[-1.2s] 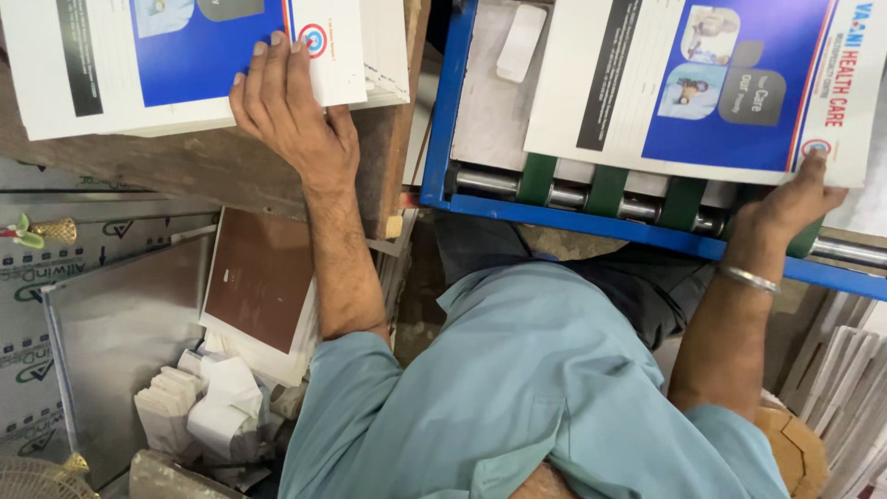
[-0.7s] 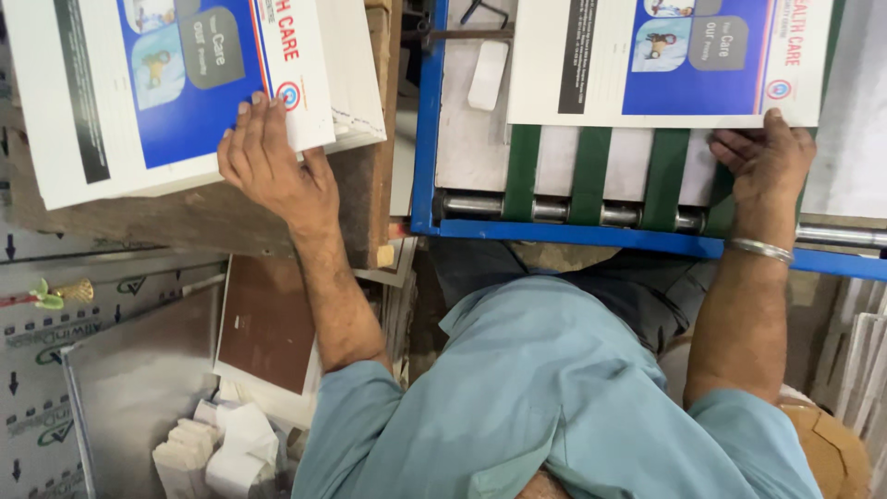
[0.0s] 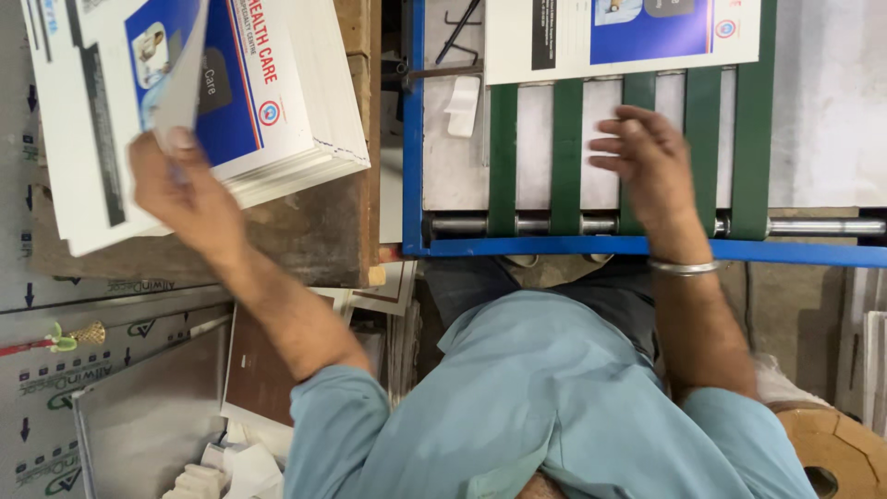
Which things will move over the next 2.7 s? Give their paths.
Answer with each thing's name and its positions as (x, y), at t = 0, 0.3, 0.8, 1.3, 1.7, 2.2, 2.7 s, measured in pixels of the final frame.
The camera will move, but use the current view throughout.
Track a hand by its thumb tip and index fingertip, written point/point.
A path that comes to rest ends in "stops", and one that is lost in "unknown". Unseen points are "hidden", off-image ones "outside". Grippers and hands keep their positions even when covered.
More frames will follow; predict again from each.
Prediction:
printed blue and white health care sheet: (118, 90) (331, 90) (583, 52) (639, 58) (625, 100) (629, 62) (627, 50)
left hand: (202, 133)/(207, 129) (483, 188)/(473, 146) (326, 158)/(270, 121) (303, 153)/(278, 128) (300, 147)/(272, 123) (303, 151)/(276, 126) (304, 154)/(275, 126)
right hand: (629, 125)/(615, 112) (509, 149)/(485, 131) (727, 102)/(746, 71) (775, 133)/(800, 106) (739, 199)/(755, 177) (754, 137)/(772, 128) (724, 106)/(718, 95)

